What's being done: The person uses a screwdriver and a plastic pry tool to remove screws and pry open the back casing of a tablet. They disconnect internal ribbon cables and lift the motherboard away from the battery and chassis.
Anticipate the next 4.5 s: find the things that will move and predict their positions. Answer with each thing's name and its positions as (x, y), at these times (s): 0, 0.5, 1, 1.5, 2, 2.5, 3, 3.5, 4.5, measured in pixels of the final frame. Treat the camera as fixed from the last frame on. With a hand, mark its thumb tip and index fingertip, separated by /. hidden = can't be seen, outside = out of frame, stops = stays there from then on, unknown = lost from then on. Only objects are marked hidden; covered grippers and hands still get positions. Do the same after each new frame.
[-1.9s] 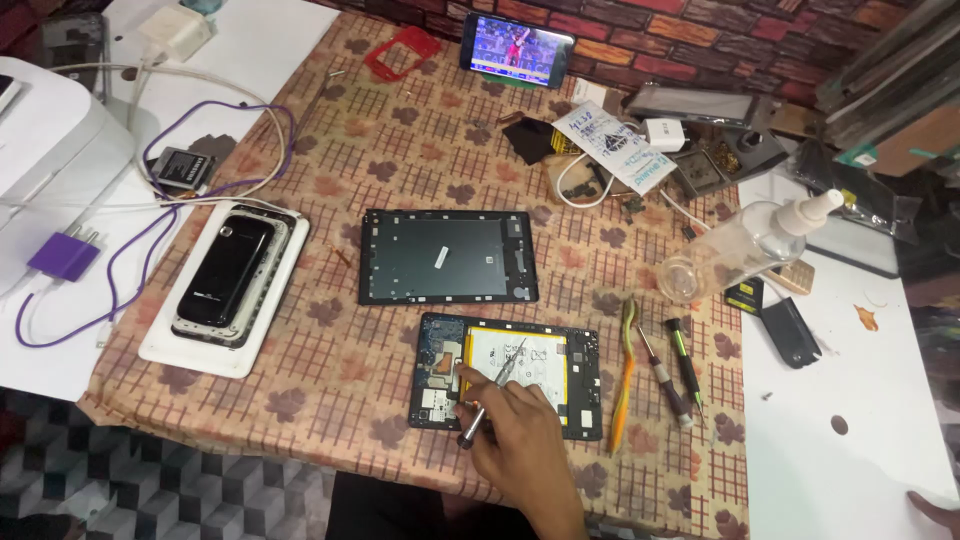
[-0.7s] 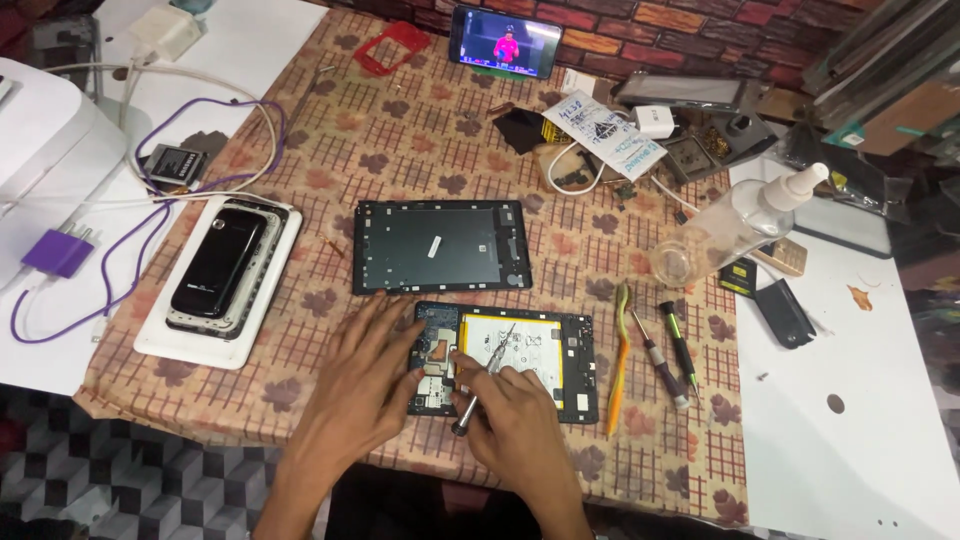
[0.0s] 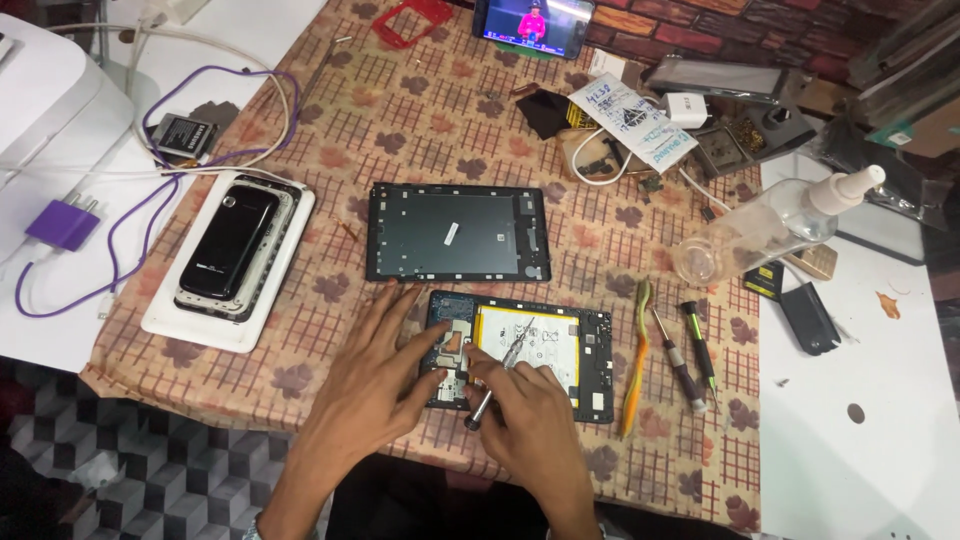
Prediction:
left hand: (438, 374)/(443, 326) (445, 375)/(467, 332) (443, 372)/(467, 326) (445, 375)/(468, 325) (464, 386)/(461, 332) (439, 389)/(462, 319) (440, 393)/(464, 327) (444, 390)/(458, 327) (416, 409)/(401, 312)
right hand: (476, 396)/(476, 380) (475, 391)/(478, 372) (480, 391)/(478, 365) (480, 391)/(481, 370) (475, 397)/(480, 375) (470, 396)/(474, 372) (470, 395)/(478, 378) (467, 397)/(479, 375) (794, 410)/(822, 408)

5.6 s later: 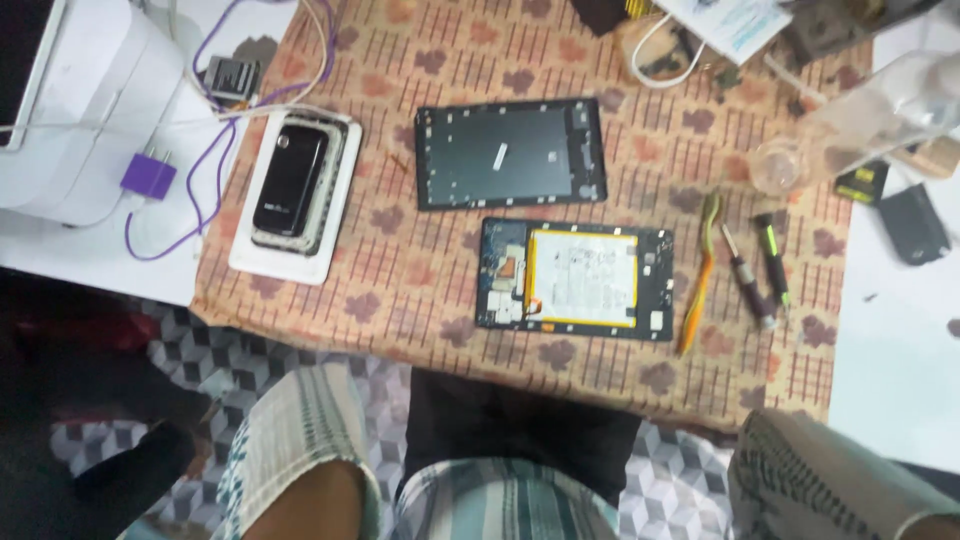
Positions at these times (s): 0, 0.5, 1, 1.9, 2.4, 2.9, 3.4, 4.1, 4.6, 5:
silver precision screwdriver: hidden hidden (573, 294) (545, 291) (570, 289) (547, 273) (542, 265) (519, 268) (506, 270) (502, 268)
left hand: (413, 285)/(400, 220) (446, 290)/(445, 239) (458, 263)/(444, 209) (487, 275)/(464, 213) (493, 278)/(460, 214) (495, 278)/(462, 216) (484, 292)/(466, 215) (446, 284)/(471, 224) (465, 292)/(465, 225) (466, 293)/(461, 228)

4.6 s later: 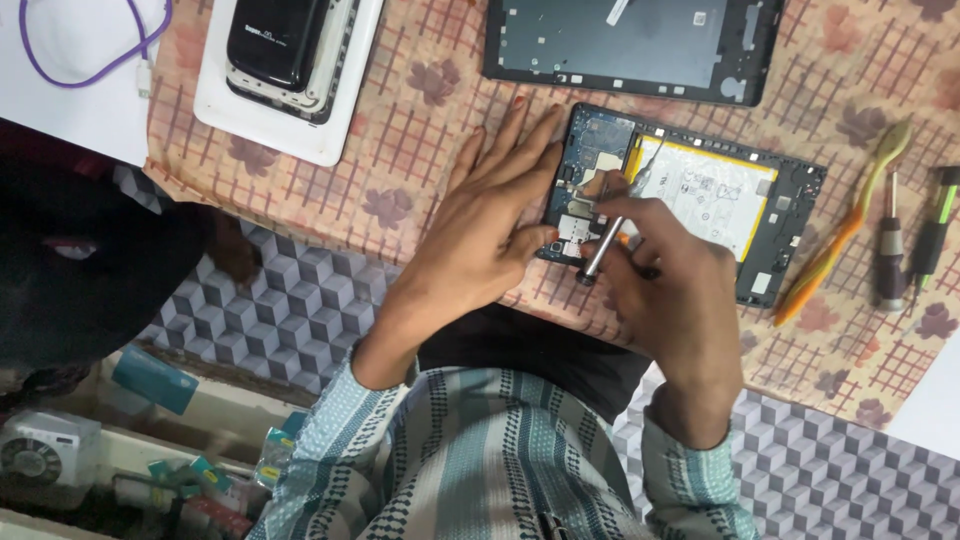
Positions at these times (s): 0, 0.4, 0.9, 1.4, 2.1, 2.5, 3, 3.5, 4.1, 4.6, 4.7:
silver precision screwdriver: (615, 225) (612, 221) (618, 228) (638, 229) (648, 233) (785, 241) outside stops
green and black screwdriver: (934, 228) (934, 228) (934, 228) (934, 228) (934, 228) (934, 228) outside outside (707, 31) (692, 32) (704, 31)
left hand: (545, 236)/(565, 144) (546, 237)/(558, 146) (562, 224)/(578, 113) (564, 202)/(596, 87) (558, 298)/(593, 242) (620, 326)/(596, 247) (626, 338)/(592, 246) (639, 356)/(599, 250) stops
right hand: (599, 243)/(606, 204) (598, 242)/(613, 202) (603, 240)/(620, 202) (631, 240)/(633, 200) (642, 259)/(646, 204) (865, 265)/(894, 217) outside outside (669, 58)/(704, 27) (655, 55)/(687, 21) (664, 59)/(699, 27)

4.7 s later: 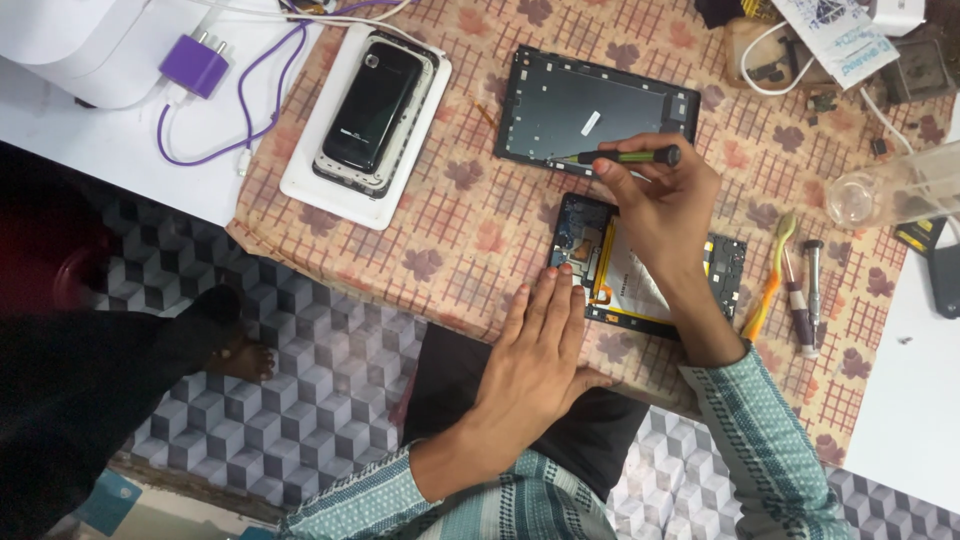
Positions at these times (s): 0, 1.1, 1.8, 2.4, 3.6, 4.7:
green and black screwdriver: (622, 156) (629, 164) (628, 163) (635, 166) (669, 331) (657, 337)
left hand: (608, 375)/(574, 289) (590, 345)/(579, 291) (568, 313)/(573, 291) (565, 308)/(572, 295) (577, 300)/(584, 282) (574, 307)/(578, 297)
right hand: (602, 165)/(620, 148) (615, 170)/(629, 157) (611, 168)/(628, 154) (621, 170)/(635, 156) (658, 328)/(679, 319) (648, 333)/(668, 324)

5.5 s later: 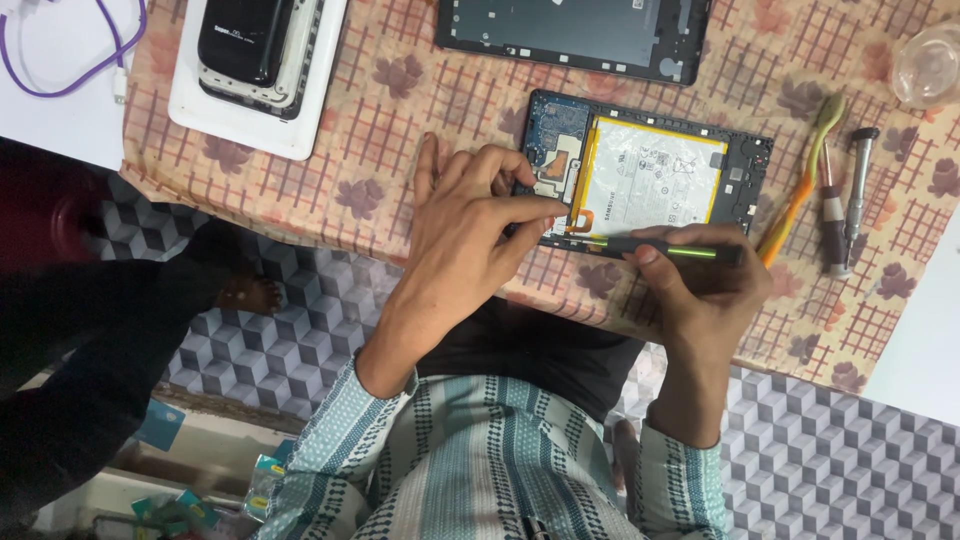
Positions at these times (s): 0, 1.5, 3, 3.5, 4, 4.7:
green and black screwdriver: (662, 249) (618, 215) (637, 242) (639, 219) (629, 239) (638, 227)
left hand: (547, 226)/(558, 213) (550, 229)/(550, 199) (552, 207)/(555, 167) (565, 156)/(550, 147) (577, 203)/(568, 160) (601, 187)/(586, 151)
right hand: (645, 249)/(672, 239) (583, 223)/(613, 183) (597, 252)/(606, 222) (612, 247)/(663, 198) (609, 259)/(676, 227) (577, 273)/(626, 210)

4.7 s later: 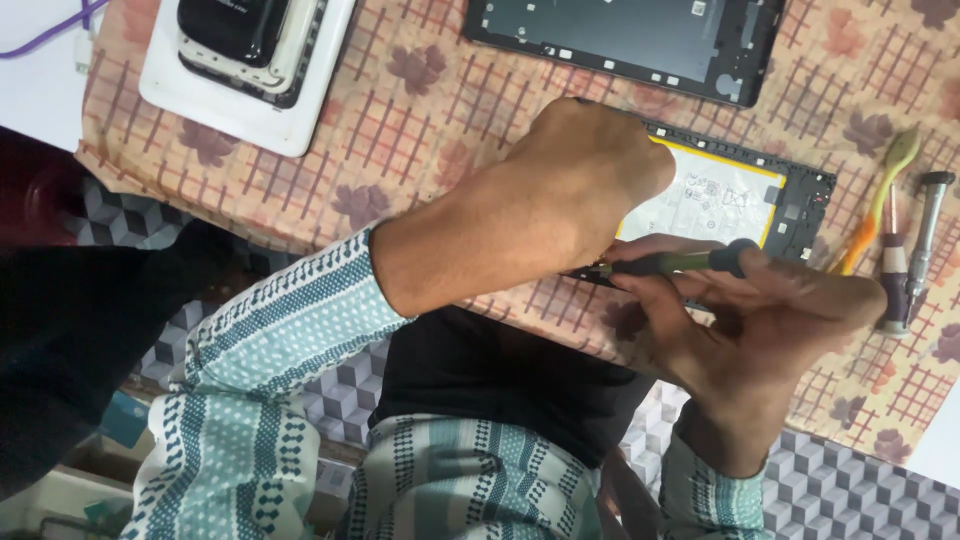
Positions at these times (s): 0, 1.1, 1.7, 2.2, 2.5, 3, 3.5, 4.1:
green and black screwdriver: (678, 262) (678, 292) (820, 336) (658, 68) (640, 67) (627, 64) (757, 249) (707, 290)
orange and yellow toothbrush: (869, 228) (869, 228) (869, 228) (869, 228) (869, 228) (873, 222) (894, 229) (894, 229)
left hand: (646, 220)/(632, 180) (557, 287)/(539, 205) (559, 299)/(531, 232) (560, 306)/(536, 236) (554, 305)/(531, 249) (548, 300)/(524, 259) (552, 286)/(541, 239) (597, 261)/(627, 223)
right hand: (609, 310)/(663, 242) (635, 284)/(756, 326) (800, 328)/(822, 320) (642, 79)/(647, 37) (625, 77)/(632, 41) (619, 75)/(620, 42) (753, 256)/(746, 234) (735, 306)/(717, 285)

